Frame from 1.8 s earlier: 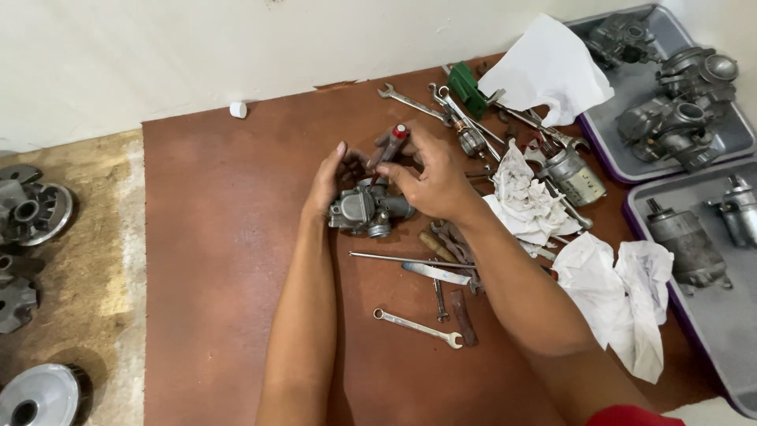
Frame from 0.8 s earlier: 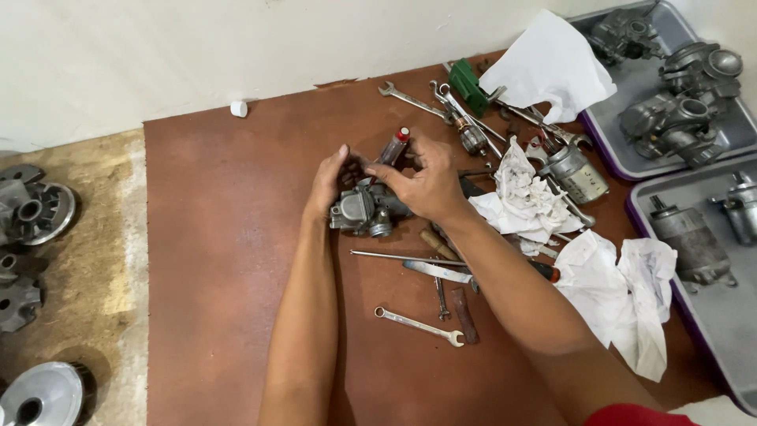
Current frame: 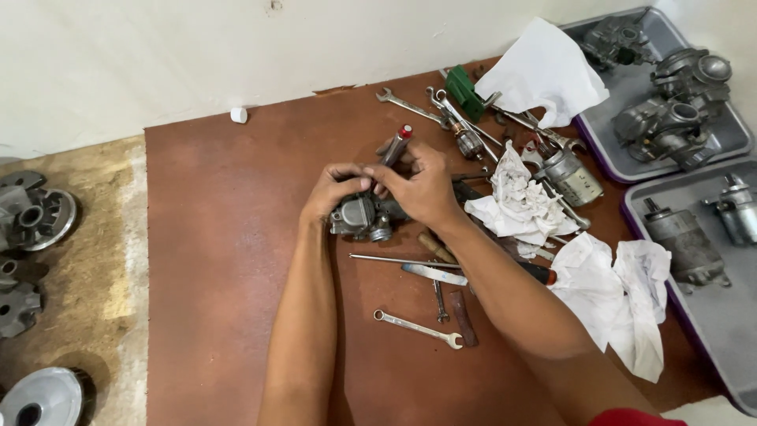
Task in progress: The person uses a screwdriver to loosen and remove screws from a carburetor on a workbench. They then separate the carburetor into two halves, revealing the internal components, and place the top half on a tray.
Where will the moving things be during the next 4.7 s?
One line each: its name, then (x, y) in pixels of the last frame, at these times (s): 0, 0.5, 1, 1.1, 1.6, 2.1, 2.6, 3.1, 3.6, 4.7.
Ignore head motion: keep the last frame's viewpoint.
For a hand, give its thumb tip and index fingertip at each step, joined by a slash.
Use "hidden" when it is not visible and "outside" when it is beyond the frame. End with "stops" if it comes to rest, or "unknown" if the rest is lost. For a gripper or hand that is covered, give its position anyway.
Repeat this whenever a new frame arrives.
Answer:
small red screwdriver: (393, 154) (392, 156) (391, 165) (387, 167) (383, 168) (385, 171) stops
left hand: (373, 186)/(370, 180) (380, 194)/(377, 183) (367, 185)/(372, 180) (344, 156)/(372, 173) (341, 152)/(373, 177) (341, 153)/(373, 181) (343, 155)/(371, 182) (346, 155)/(375, 181) (352, 160)/(374, 186) (346, 155)/(373, 184)
right hand: (370, 169)/(380, 156) (372, 170)/(379, 164) (401, 151)/(390, 127) (398, 154)/(384, 134) (397, 156)/(388, 137) (382, 159)/(380, 131) (404, 157)/(387, 140) (395, 156)/(388, 140) (404, 155)/(389, 146) (381, 161)/(403, 145)

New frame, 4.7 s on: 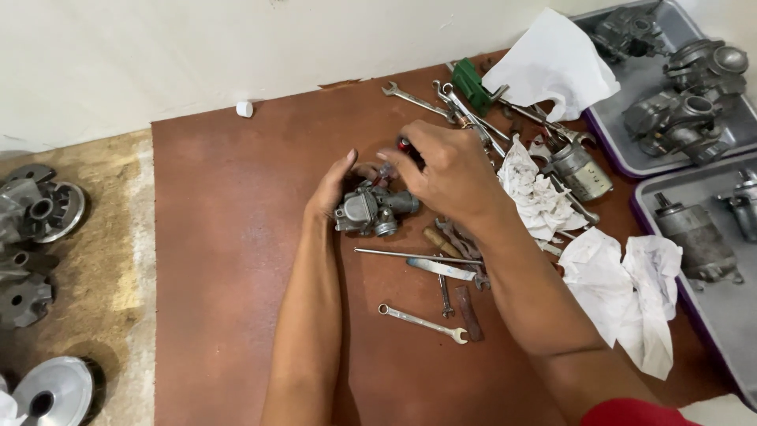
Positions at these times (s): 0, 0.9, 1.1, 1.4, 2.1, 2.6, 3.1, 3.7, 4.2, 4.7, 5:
small red screwdriver: (388, 168) (387, 167) (390, 166) (386, 172) (386, 165) (382, 172) (382, 171) (385, 166) (450, 181) (440, 178) (437, 174)
left hand: (347, 151)/(374, 180) (375, 179)/(377, 181) (379, 182)/(379, 185) (373, 184)/(373, 184) (373, 171)/(372, 183) (367, 169)/(368, 183) (374, 167)/(376, 185) (365, 163)/(373, 184) (355, 150)/(393, 171) (335, 140)/(396, 159) (333, 139)/(394, 158)
right hand: (381, 157)/(403, 141) (405, 155)/(386, 135) (410, 150)/(395, 133) (395, 156)/(380, 142) (396, 149)/(379, 133) (393, 171)/(381, 157) (385, 163)/(394, 158) (384, 155)/(396, 140) (452, 170)/(459, 159) (438, 160)/(446, 132) (429, 165)/(434, 132)

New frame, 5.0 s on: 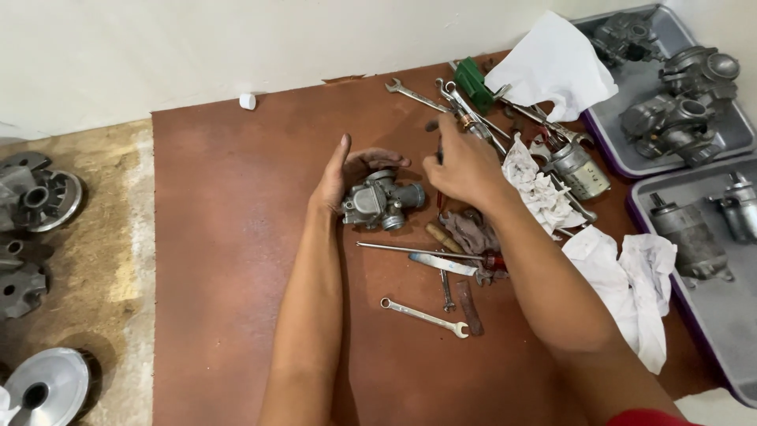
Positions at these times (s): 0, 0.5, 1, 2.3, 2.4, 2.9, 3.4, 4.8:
gray metal carburetor: (381, 200) (379, 201) (380, 200) (381, 184) (384, 182) (399, 171) (399, 182) (399, 186)
small red screwdriver: (440, 172) (433, 203) (434, 178) stops
left hand: (338, 135)/(398, 155) (339, 132)/(396, 153) (333, 129)/(389, 136) (284, 117)/(373, 86) (283, 120)/(372, 86) (379, 127)/(404, 142) (371, 129)/(402, 140) (370, 132)/(402, 147)
right hand: (432, 162)/(438, 130) (423, 170)/(422, 155) (402, 223)/(409, 169) (379, 207)/(394, 166) (381, 205)/(396, 164) (385, 197)/(398, 159) (407, 203)/(406, 154) (458, 247)/(450, 247)

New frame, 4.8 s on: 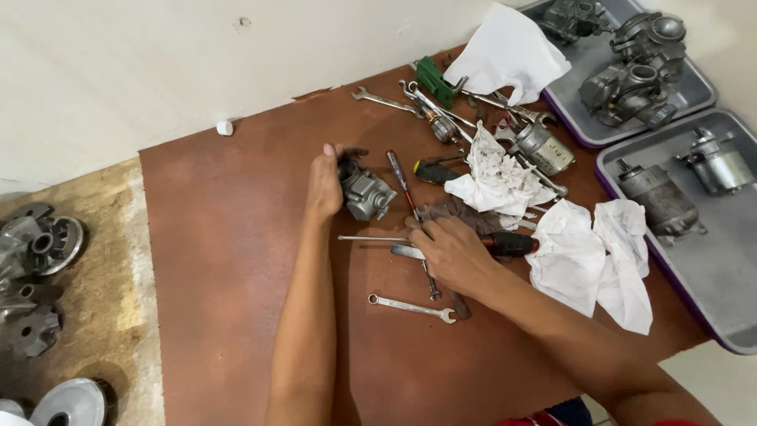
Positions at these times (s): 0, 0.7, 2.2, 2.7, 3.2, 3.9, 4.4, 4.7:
long screwdriver with red and black handle: (439, 241) (445, 225) (457, 228) (451, 229) (452, 226) (470, 212) (481, 199) (472, 194)
left hand: (326, 144)/(363, 154) (329, 154)/(347, 168) (358, 165)/(367, 168) (360, 161)/(364, 172) (359, 162)/(365, 170) (363, 162)/(360, 168) (366, 161)/(356, 171) (370, 156)/(360, 167)
right hand: (427, 241)/(420, 242) (430, 224)/(423, 219) (452, 226)/(444, 229) (447, 224)/(438, 230) (450, 223)/(442, 226) (443, 206)/(441, 204) (448, 190)/(444, 190) (440, 189)/(435, 183)

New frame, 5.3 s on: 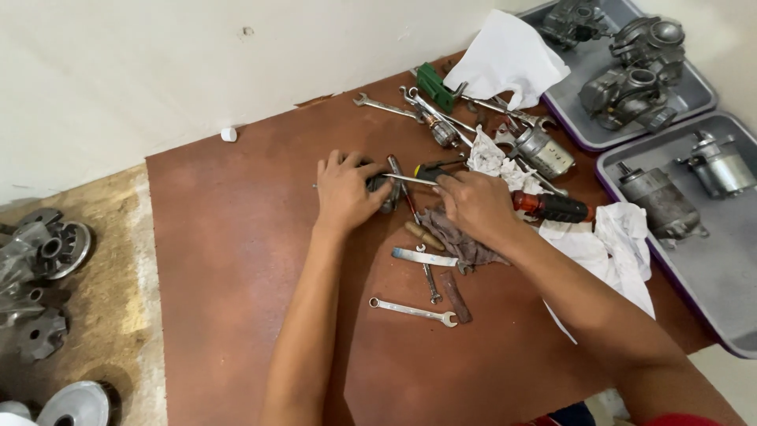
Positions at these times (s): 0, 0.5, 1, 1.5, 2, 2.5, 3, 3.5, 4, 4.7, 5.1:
gray metal carburetor: (374, 189) (375, 188) (343, 192) (349, 195) stops
long screwdriver with red and black handle: (483, 194) (487, 190) (443, 184) (450, 187) (457, 188) (449, 188) (447, 183) (447, 183) (452, 175) (457, 177) (462, 177)
left hand: (390, 183)/(386, 172) (390, 183)/(381, 172) (352, 187)/(341, 178) (362, 191)/(349, 182) (363, 192)/(350, 183) (364, 191)/(349, 179) (364, 192)/(349, 180) (367, 192)/(349, 178) (368, 191)/(350, 183) (368, 190)/(349, 181) (371, 185)/(351, 179)
right hand: (444, 188)/(438, 183) (441, 183)/(436, 180) (403, 183)/(397, 181) (410, 191)/(410, 181) (493, 207)/(496, 177) (509, 214)/(502, 183) (503, 193)/(497, 193) (497, 193)/(495, 172) (492, 191)/(501, 157) (475, 186)/(480, 175) (460, 179)/(463, 174)

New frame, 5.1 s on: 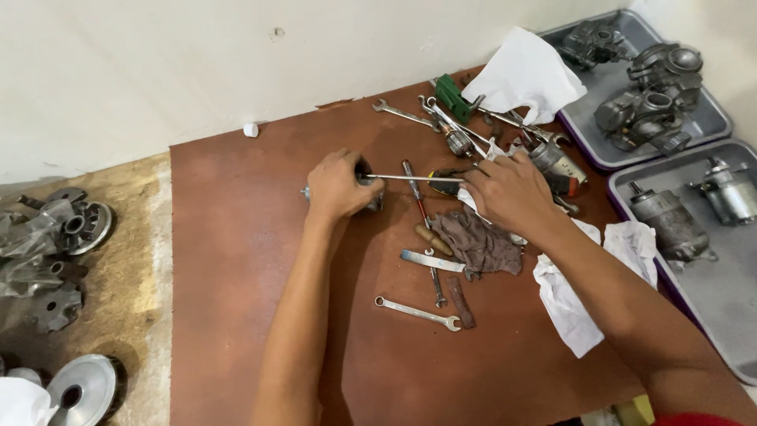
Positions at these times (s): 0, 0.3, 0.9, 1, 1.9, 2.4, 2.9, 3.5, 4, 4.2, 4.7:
long screwdriver with red and black handle: (471, 181) (469, 179) (470, 176) (469, 179) (468, 183) (466, 187) (471, 182) (473, 183) (473, 187) (475, 185) (478, 214)
left hand: (381, 184)/(362, 177) (382, 191)/(364, 177) (380, 192)/(366, 176) (380, 190)/(365, 176) (382, 200)/(365, 174) (384, 200)/(365, 175) (385, 201)/(365, 174) (385, 203)/(366, 173) stops
right hand: (468, 183)/(472, 179) (463, 179)/(469, 177) (451, 177)/(458, 179) (453, 180)/(459, 180) (441, 183)/(448, 183) (434, 181)/(440, 179) (419, 180)/(431, 184) (408, 182)/(419, 178) (411, 178)/(413, 181) (415, 172)/(421, 183) (433, 192)/(437, 191)

